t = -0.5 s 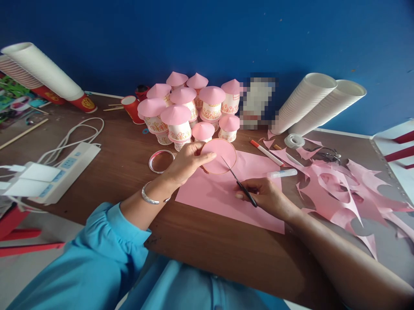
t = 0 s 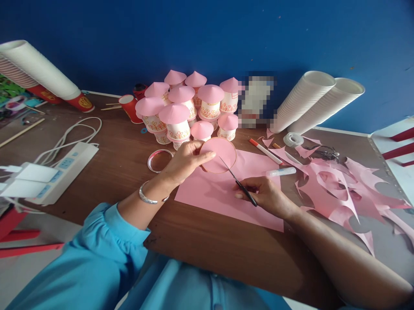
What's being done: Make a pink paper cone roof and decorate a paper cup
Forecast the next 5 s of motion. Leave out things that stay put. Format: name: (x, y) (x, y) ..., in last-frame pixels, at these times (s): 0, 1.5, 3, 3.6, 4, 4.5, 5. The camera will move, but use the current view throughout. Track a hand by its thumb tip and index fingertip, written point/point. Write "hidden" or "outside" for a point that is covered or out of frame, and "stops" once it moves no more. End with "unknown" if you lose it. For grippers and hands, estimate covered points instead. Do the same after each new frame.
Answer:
pink paper circle: (218, 155) (218, 153) (224, 158) (229, 171) (227, 175) (226, 185) (222, 194)
black-handled scissors: (239, 183) (240, 181) (265, 194) (262, 190) stops
left hand: (221, 153)/(206, 160) (220, 152)/(208, 158) (225, 161)/(226, 155) (223, 168)/(220, 167) (221, 173)/(220, 166) (234, 174)/(221, 180) (236, 184)/(223, 188)
right hand: (231, 194)/(237, 197) (231, 191)/(243, 199) (284, 200)/(273, 187) (230, 177)/(234, 182) (242, 178)/(241, 179) (230, 180)/(233, 185) (228, 184)/(229, 185)

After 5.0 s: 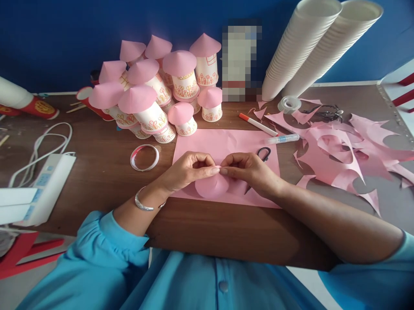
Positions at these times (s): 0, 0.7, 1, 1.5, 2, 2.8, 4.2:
pink paper circle: (212, 183) (217, 163) (217, 162) (216, 166) (215, 165) (212, 168) (212, 168)
white glue stick: (284, 139) (284, 139) (284, 139) (284, 139) (284, 139) (278, 141) (230, 138)
left hand: (225, 170)/(213, 176) (215, 169)/(219, 156) (215, 168)/(219, 160) (217, 171)/(221, 166) (215, 162)/(218, 161) (204, 158)/(199, 145) (200, 146)/(195, 145)
right hand: (215, 172)/(220, 171) (229, 152)/(233, 167) (228, 153)/(233, 168) (226, 157)/(233, 169) (224, 158)/(229, 167) (294, 140)/(281, 138) (236, 145)/(234, 143)

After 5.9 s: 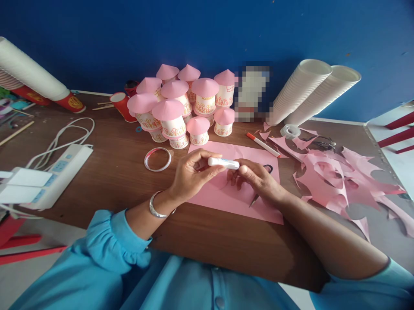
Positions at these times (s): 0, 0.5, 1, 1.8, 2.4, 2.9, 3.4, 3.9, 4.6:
white glue stick: (224, 163) (224, 169) (214, 166) (244, 166) (238, 168) (250, 162) (234, 168) (234, 167) (256, 155)
left hand: (226, 167)/(220, 161) (228, 168)/(223, 165) (213, 164)/(208, 164) (217, 177)/(223, 172) (218, 177)/(223, 174) (218, 178)/(221, 170) stops
right hand: (237, 167)/(232, 179) (247, 166)/(249, 170) (239, 171)/(233, 169) (231, 166)/(234, 166) (224, 169)/(233, 174) (235, 160)/(238, 165) (224, 168)/(230, 172) (225, 166)/(229, 168) (242, 156)/(246, 160)

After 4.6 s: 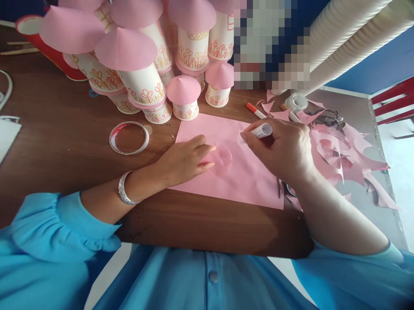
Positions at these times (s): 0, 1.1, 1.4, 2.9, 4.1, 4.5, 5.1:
pink paper circle: (219, 160) (228, 170) stops
white glue stick: (257, 133) (247, 129) (224, 148) (224, 140) (225, 146) (224, 146) (288, 138)
left hand: (208, 161)/(213, 149) (213, 155)/(216, 140) (226, 155)/(224, 145) (221, 144)/(207, 143) (204, 146)/(213, 124) (209, 148)/(222, 116) (210, 157)/(216, 136)
right hand: (242, 134)/(246, 140) (251, 133)/(248, 130) (230, 155)/(222, 155) (232, 147)/(235, 141) (235, 154)/(233, 150) (231, 146)/(232, 149) (284, 153)/(280, 150)

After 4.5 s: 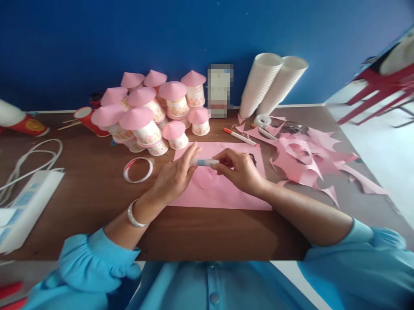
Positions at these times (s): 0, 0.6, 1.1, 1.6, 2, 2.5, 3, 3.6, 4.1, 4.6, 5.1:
pink paper circle: (206, 177) (206, 177) (206, 177) (206, 177) (206, 177) (206, 178) (206, 182) (208, 183) (209, 187) (201, 185) (200, 186)
white glue stick: (206, 163) (258, 149) (259, 154) stops
left hand: (197, 166)/(200, 143) (204, 174)/(205, 156) (201, 172)/(199, 171) (204, 177)/(202, 170) (202, 190)/(200, 176) (202, 191)/(204, 170) (202, 190)/(203, 175) (200, 191)/(204, 178) (204, 196)/(205, 178) (207, 179)/(207, 178) (205, 178)/(199, 184)
right hand: (211, 162)/(215, 164) (260, 161)/(257, 159) (218, 180)/(219, 172) (217, 182)/(216, 170) (217, 181)/(217, 171) (219, 191)/(220, 182) (219, 193)/(218, 180) (224, 186)/(221, 181) (220, 195)/(222, 188) (218, 179)/(222, 172) (209, 179)/(220, 182)

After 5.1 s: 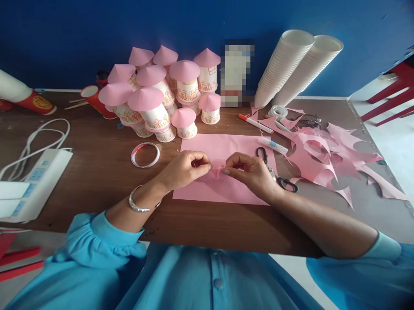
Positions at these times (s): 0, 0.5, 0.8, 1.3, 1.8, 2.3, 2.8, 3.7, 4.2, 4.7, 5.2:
left hand: (213, 167)/(206, 173) (217, 174)/(214, 181) (217, 176)/(215, 182) (221, 175)/(212, 184) (218, 174)/(210, 183) (218, 176)/(209, 184) (226, 184)/(222, 174) (223, 178)/(227, 172) (226, 179)/(223, 176) (225, 187)/(211, 183) (226, 182)/(215, 182)
right hand: (218, 169)/(228, 172) (217, 172)/(226, 176) (217, 173)/(225, 176) (217, 172)/(226, 177) (220, 167)/(217, 166) (216, 178)/(224, 183) (228, 163)/(232, 172) (228, 163)/(235, 172) (227, 166)/(231, 174) (222, 172)/(230, 180) (220, 172)/(228, 182)

